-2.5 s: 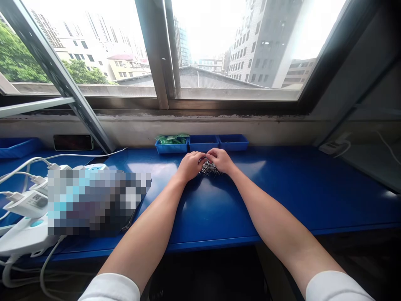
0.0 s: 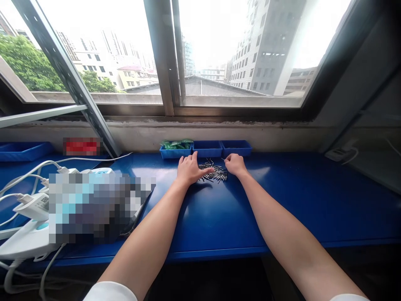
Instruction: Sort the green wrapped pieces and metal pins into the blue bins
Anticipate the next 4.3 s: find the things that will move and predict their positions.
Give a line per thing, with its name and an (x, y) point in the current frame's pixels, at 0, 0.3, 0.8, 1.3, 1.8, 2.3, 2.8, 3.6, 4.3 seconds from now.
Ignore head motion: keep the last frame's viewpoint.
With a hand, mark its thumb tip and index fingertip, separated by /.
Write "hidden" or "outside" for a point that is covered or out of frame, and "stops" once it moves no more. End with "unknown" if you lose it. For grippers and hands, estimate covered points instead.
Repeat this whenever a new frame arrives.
thin metal pin: (223, 159) (217, 155) (209, 160) (211, 159) (209, 159) (224, 146) hidden hidden hidden
left hand: (212, 169)/(198, 152) (210, 165)/(202, 152) (211, 162)/(209, 162) (209, 161)/(210, 163) (206, 160)/(208, 163) (200, 154)/(198, 151) (207, 166)/(200, 157) (215, 183)/(206, 162) (212, 165)/(213, 163)
right hand: (225, 162)/(225, 162) (221, 158)/(217, 155) (212, 155)/(215, 159) (212, 155)/(215, 163) (213, 158)/(212, 159) (228, 153)/(228, 146) (230, 155)/(233, 143) (219, 165)/(218, 167) (211, 157)/(216, 169)

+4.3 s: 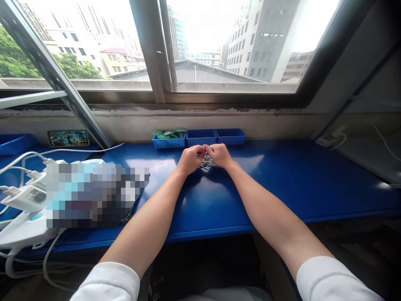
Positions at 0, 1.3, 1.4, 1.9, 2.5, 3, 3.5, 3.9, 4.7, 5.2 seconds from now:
left hand: (205, 153)/(206, 152) (201, 147)/(199, 151) (202, 147)/(200, 152) (197, 144)/(193, 145) (187, 152)/(188, 152) (183, 156)/(181, 160) (189, 163)/(183, 167) (186, 164)/(182, 164) (200, 153)/(203, 150) (199, 150)/(202, 151)
right hand: (203, 145)/(210, 158) (204, 150)/(202, 148) (205, 151)/(202, 147) (209, 149)/(206, 142) (219, 149)/(223, 136) (206, 157)/(208, 158) (204, 160)/(207, 160) (205, 158)/(207, 158) (204, 152)/(205, 158) (208, 145)/(207, 149)

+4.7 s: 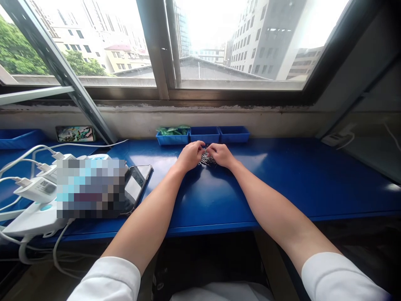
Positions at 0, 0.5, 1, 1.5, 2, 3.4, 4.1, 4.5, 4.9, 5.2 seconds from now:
thin metal pin: (206, 147) (206, 146) (224, 135) hidden hidden hidden hidden hidden hidden hidden
thin metal pin: hidden hidden hidden hidden hidden (202, 149) (209, 139) (228, 127) hidden hidden
left hand: (203, 150)/(206, 147) (202, 147)/(205, 148) (185, 142)/(187, 140) (187, 150)/(191, 148) (190, 154)/(188, 156) (200, 146)/(199, 150) (201, 147)/(198, 146) (188, 169)/(187, 166) (196, 154)/(197, 154) (202, 149)/(204, 148)
right hand: (207, 149)/(208, 155) (211, 142)/(210, 146) (226, 138)/(226, 136) (224, 143)/(229, 131) (214, 150)/(211, 146) (205, 151)/(203, 152) (215, 142)/(212, 140) (225, 143)/(227, 130) (211, 146)/(210, 139) (205, 149)/(203, 151)

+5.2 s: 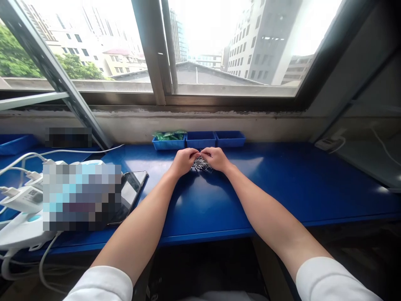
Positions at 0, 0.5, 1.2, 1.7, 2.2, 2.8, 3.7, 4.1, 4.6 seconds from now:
thin metal pin: (200, 153) (199, 151) (220, 133) hidden hidden hidden hidden hidden hidden
thin metal pin: hidden hidden hidden hidden hidden hidden (201, 153) (201, 151) (216, 144)
left hand: (199, 154)/(200, 153) (196, 151)/(198, 153) (187, 150)/(188, 149) (189, 151)/(190, 149) (200, 159)/(199, 153) (200, 158)/(201, 158) (197, 152)/(200, 152) (198, 154)/(200, 149) (194, 153)/(190, 150)
right hand: (201, 154)/(199, 156) (202, 151)/(201, 151) (219, 145)/(220, 137) (217, 150)/(222, 136) (210, 154)/(207, 153) (209, 155)/(206, 155) (205, 155)/(202, 155) (204, 154)/(203, 153) (217, 146)/(215, 147)

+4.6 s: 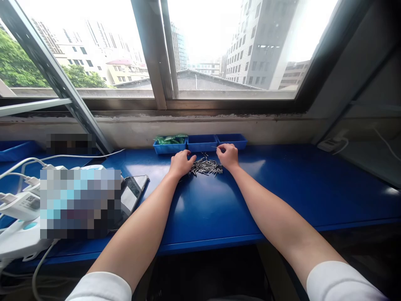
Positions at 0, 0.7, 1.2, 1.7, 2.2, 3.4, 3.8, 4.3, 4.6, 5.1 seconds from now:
thin metal pin: (217, 147) (231, 135) hidden hidden hidden hidden hidden hidden hidden hidden
thin metal pin: hidden (178, 184) (178, 184) (178, 184) (178, 184) (203, 155) (219, 140) hidden hidden hidden
left hand: (196, 156)/(192, 154) (196, 158)/(192, 161) (196, 157)/(192, 160) (181, 143)/(183, 149) (182, 144)/(185, 150) (200, 154)/(201, 155) (194, 156)/(192, 154) (196, 160)/(195, 160) (205, 163)/(201, 157) (209, 169)/(205, 160)
right hand: (219, 149)/(216, 150) (224, 152)/(230, 138) (223, 149)/(223, 143) (180, 183)/(180, 183) (184, 181)/(186, 181) (206, 155)/(206, 156) (217, 151)/(218, 142) (217, 155)/(223, 142) (214, 154)/(215, 146) (204, 161)/(205, 160)

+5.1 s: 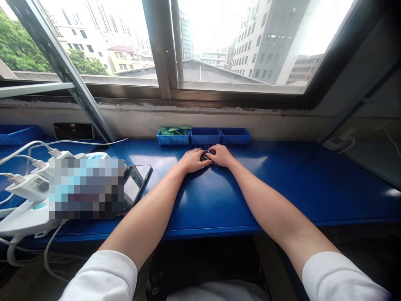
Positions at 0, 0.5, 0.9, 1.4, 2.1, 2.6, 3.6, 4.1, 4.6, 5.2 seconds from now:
thin metal pin: hidden hidden (208, 149) (207, 149) hidden hidden (215, 130) hidden hidden hidden
left hand: (212, 162)/(208, 153) (212, 163)/(207, 153) (212, 161)/(208, 151) (207, 152)/(209, 150) (203, 150)/(202, 151) (203, 150)/(202, 151) (200, 147)/(198, 144) (202, 151)/(200, 147) (204, 156)/(204, 155) (204, 155)/(205, 155)
right hand: (207, 154)/(208, 153) (207, 154)/(207, 155) (208, 150)/(206, 152) (204, 147)/(207, 147) (215, 143)/(221, 136) (219, 144)/(227, 133) (213, 147)/(216, 132) (210, 147)/(215, 134) (210, 152)/(209, 148) (208, 154)/(210, 154)

